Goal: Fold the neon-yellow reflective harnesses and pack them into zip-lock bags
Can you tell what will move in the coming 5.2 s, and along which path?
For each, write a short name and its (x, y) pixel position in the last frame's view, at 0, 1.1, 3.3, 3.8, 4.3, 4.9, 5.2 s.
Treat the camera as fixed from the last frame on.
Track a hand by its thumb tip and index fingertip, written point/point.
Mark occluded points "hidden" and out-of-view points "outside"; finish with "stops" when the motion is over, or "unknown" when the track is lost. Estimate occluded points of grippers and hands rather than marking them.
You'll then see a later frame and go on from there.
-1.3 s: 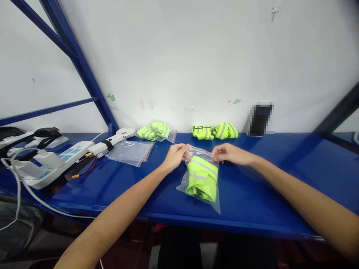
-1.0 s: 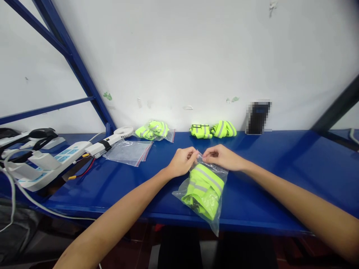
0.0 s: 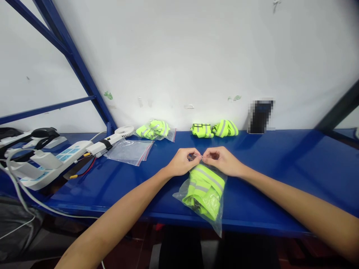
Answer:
zip-lock bag with folded neon-yellow harness: (204, 191) (165, 148) (162, 117) (158, 120) stops
neon-yellow reflective harness: (203, 130) (203, 130) (203, 130) (203, 130) (203, 130) (196, 140) (199, 148)
left hand: (202, 157)/(202, 160) (149, 136)/(149, 138) (163, 118)/(162, 110) (160, 124)/(163, 122) (166, 138)/(169, 133) (174, 143)/(178, 145) (147, 140)/(145, 145)
right hand: (202, 160)/(204, 163) (229, 147)/(226, 147) unknown

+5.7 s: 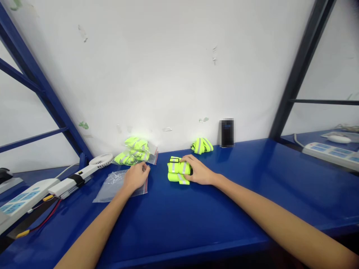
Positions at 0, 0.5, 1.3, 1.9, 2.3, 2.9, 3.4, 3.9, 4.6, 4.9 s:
neon-yellow reflective harness: (179, 170) (184, 179) (187, 205) (184, 208) (180, 208) (184, 212) stops
left hand: (148, 167)/(146, 172) (173, 178)/(176, 157) (165, 164)/(163, 156) (170, 176)/(176, 165) (170, 165)/(165, 158) (172, 172)/(169, 157) (172, 171)/(167, 155) (173, 168)/(171, 158) (176, 170)/(170, 160) (179, 173)/(176, 166)
right hand: (186, 177)/(180, 163) (186, 169)/(183, 165) (182, 176)/(177, 152) (184, 158)/(182, 160) (183, 178)/(179, 152) (184, 165)/(183, 160) (179, 165)/(178, 166) (180, 165)/(179, 165) (179, 172)/(179, 164) (180, 169)/(179, 163)

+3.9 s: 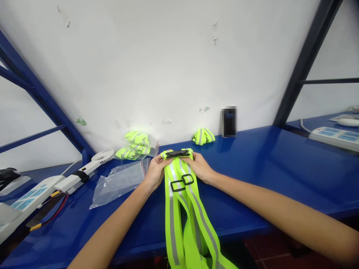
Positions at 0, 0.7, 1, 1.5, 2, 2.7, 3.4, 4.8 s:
left hand: (173, 159)/(172, 150) (177, 161)/(170, 152) (180, 164)/(177, 157) (181, 164)/(176, 158) (181, 165)/(181, 159) (182, 167)/(181, 159) (180, 165)/(178, 157) (176, 162)/(175, 155)
right hand: (180, 156)/(179, 156) (179, 163)/(180, 156) (180, 160)/(180, 154) (182, 160)/(178, 155) (182, 160)/(177, 157) (184, 164)/(178, 156) (180, 159)/(178, 155) (178, 167)/(180, 154)

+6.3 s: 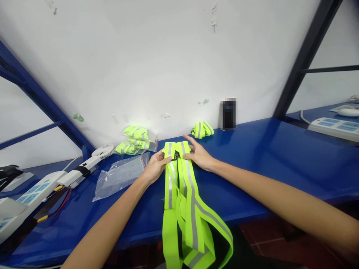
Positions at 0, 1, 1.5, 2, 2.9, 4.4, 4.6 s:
neon-yellow reflective harness: (185, 200) (184, 198) (186, 197) (186, 196) (187, 195) (186, 192) (189, 190)
left hand: (174, 158)/(174, 149) (176, 159)/(170, 151) (175, 160)/(168, 150) (176, 158)/(172, 148) (174, 158)/(165, 140) (175, 157)/(170, 146) (177, 161)/(172, 154)
right hand: (183, 156)/(179, 142) (179, 159)/(178, 142) (180, 153)/(178, 144) (179, 155)/(178, 144) (183, 154)/(178, 145) (179, 157)/(177, 140) (178, 159)/(177, 150)

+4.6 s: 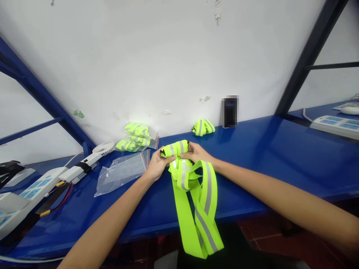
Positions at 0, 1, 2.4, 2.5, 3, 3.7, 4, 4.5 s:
neon-yellow reflective harness: (189, 187) (189, 182) (177, 172) (178, 172) (179, 168) (184, 175) (186, 175) (189, 177)
left hand: (177, 157)/(173, 151) (173, 158)/(172, 140) (163, 145)/(161, 142) (161, 143)/(159, 141) (162, 143)/(160, 140) (173, 152)/(169, 143) (176, 153)/(174, 143) (178, 156)/(178, 147)
right hand: (179, 155)/(178, 147) (183, 147)/(178, 143) (189, 164)/(174, 150) (184, 164)/(174, 157) (180, 154)/(174, 157) (180, 160)/(175, 149) (182, 159)/(175, 149) (179, 155)/(177, 155)

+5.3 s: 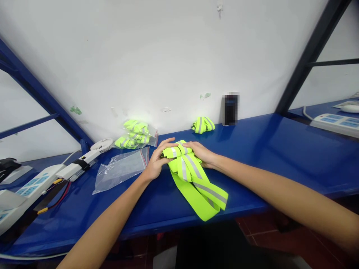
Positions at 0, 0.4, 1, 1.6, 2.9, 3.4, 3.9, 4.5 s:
neon-yellow reflective harness: (190, 173) (182, 166) (180, 166) (173, 161) (169, 159) (171, 158) (178, 160) (176, 160)
left hand: (174, 158)/(177, 145) (178, 153)/(171, 138) (179, 153)/(176, 146) (172, 152)/(165, 145) (172, 152)/(166, 144) (172, 152)/(167, 145) (176, 155)/(170, 145) (172, 158)/(168, 146)
right hand: (181, 146)/(181, 150) (182, 140)/(180, 139) (180, 147)/(178, 138) (180, 157)/(174, 139) (179, 155)/(175, 140) (178, 155)/(175, 140) (180, 158)/(176, 139) (183, 144)/(175, 140)

